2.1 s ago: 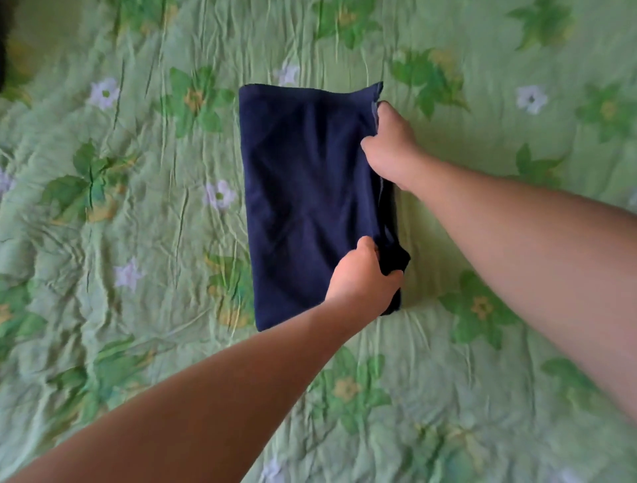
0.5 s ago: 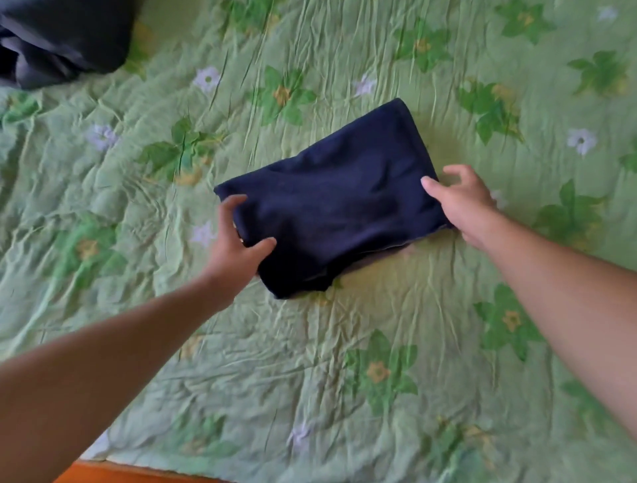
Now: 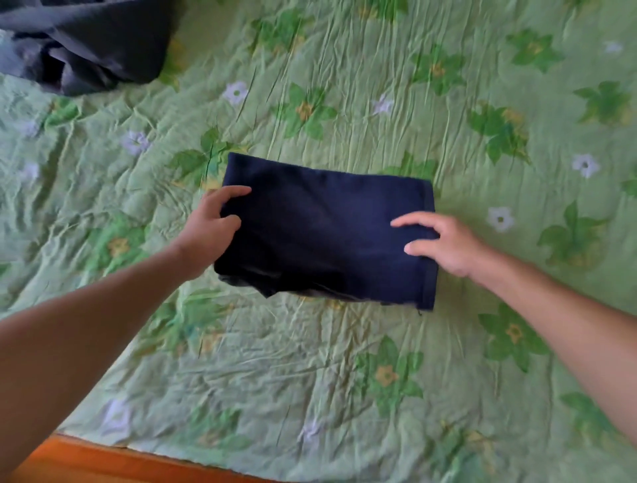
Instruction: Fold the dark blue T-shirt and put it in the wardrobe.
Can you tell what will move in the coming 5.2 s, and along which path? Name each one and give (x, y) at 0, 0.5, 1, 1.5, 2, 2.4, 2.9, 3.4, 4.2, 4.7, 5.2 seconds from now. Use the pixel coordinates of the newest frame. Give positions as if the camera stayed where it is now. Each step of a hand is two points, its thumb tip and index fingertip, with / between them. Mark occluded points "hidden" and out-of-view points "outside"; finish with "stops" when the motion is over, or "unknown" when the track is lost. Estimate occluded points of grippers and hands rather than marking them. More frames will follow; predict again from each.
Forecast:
dark blue T-shirt: (328, 234) (324, 266) (322, 262) (321, 264) (324, 264) (329, 280) hidden hidden hidden hidden hidden
left hand: (231, 223)/(247, 189) (246, 278)/(237, 234) (297, 262)/(296, 220) (279, 269)/(272, 232) (244, 264)/(239, 232) (256, 260)/(265, 214) unknown
right hand: (406, 251)/(394, 224) (401, 301)/(394, 259) (323, 268)/(334, 221) (348, 277)/(356, 237) (390, 282)/(395, 250) (402, 289)/(402, 246) unknown

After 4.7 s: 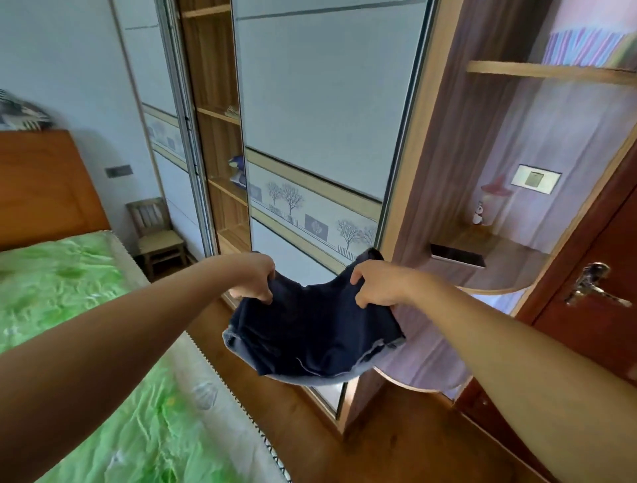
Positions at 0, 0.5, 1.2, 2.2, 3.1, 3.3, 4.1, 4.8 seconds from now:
dark blue T-shirt: (315, 329) (297, 284) (223, 235) (149, 147) (216, 93) (238, 92) (282, 87) (291, 98)
left hand: (272, 300)/(269, 285) (259, 272)/(247, 263) (189, 224)/(177, 216) (115, 121)/(113, 119) (193, 74)/(193, 73) (219, 76)/(222, 73) (272, 79)/(277, 76) (290, 95)/(298, 93)
right hand: (364, 303)/(363, 287) (332, 251)/(323, 244) (248, 204)/(245, 205) (167, 114)/(164, 118) (232, 79)/(234, 81) (254, 79)/(257, 81) (301, 79)/(309, 79) (299, 93)/(316, 94)

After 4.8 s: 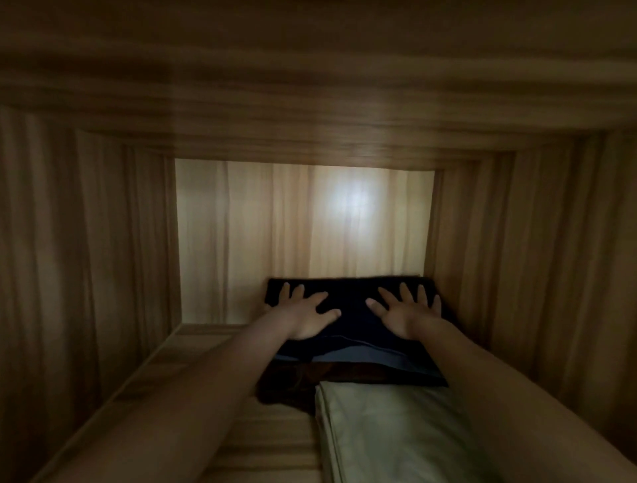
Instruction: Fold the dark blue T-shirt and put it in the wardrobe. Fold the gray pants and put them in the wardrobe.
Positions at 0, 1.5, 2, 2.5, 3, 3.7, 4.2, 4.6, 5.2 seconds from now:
dark blue T-shirt: (353, 319) (358, 322) (319, 349) (319, 349) hidden hidden hidden hidden hidden
left hand: (343, 311)/(323, 291) (334, 322)/(313, 299) outside/(428, 443) unknown
right hand: (365, 300)/(381, 287) (395, 350)/(408, 335) outside unknown

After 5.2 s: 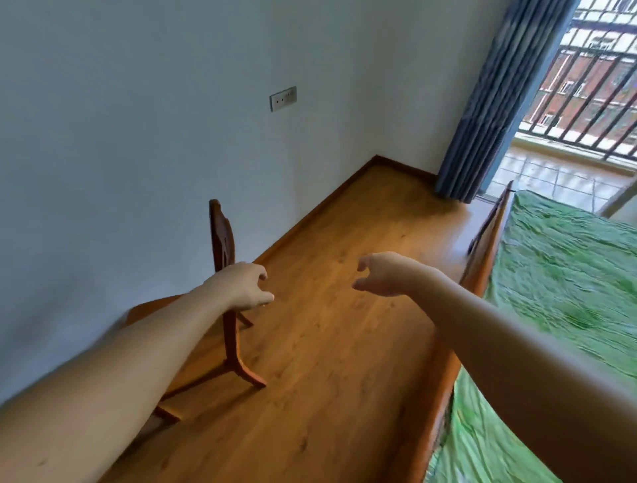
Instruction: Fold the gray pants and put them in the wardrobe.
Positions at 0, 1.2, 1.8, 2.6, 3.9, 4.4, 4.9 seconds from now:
left hand: (275, 294)/(266, 273) (453, 130)/(451, 125) (511, 99)/(508, 99) (570, 86)/(570, 86) outside outside outside
right hand: (352, 283)/(358, 268) (494, 139)/(500, 141) (545, 107)/(552, 112) (601, 94)/(608, 99) outside outside outside

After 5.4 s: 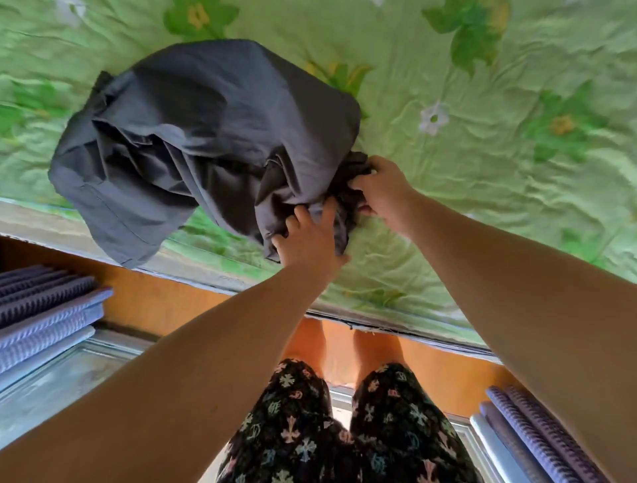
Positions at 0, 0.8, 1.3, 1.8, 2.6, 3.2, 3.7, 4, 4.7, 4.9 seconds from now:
gray pants: (214, 149) (284, 80) (391, 48) (290, 78) (269, 84) outside hidden hidden hidden hidden
left hand: (348, 258)/(326, 200) outside unknown
right hand: (353, 188)/(352, 174) outside outside (353, 169)/(357, 145) (268, 175)/(262, 162) unknown

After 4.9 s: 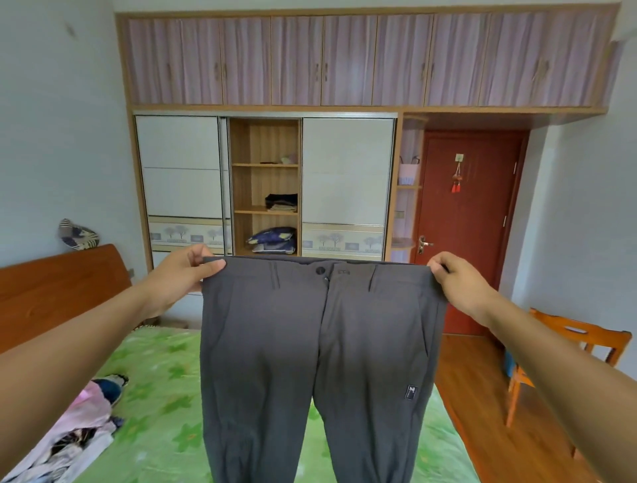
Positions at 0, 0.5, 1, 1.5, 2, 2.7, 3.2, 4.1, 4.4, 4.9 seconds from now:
gray pants: (318, 364) (329, 345) (319, 374) (323, 359) (333, 341) (334, 334) (291, 314) (293, 318) (300, 316) (309, 314)
left hand: (222, 263)/(214, 268) (246, 239)/(236, 243) (324, 263)/(332, 248) (299, 264)/(309, 235) (278, 232)/(284, 205) (317, 209)/(324, 200) (275, 180)/(284, 174) (242, 187)/(253, 181) (240, 188)/(253, 179) (277, 178)/(288, 172)
right hand: (434, 262)/(427, 276) (435, 249)/(424, 242) (345, 261)/(338, 254) (369, 298)/(376, 297) (374, 242)/(376, 214) (383, 355)/(380, 349) (368, 317)/(357, 316) (372, 308)/(363, 301) (378, 301)/(367, 295) (366, 324)/(367, 322)

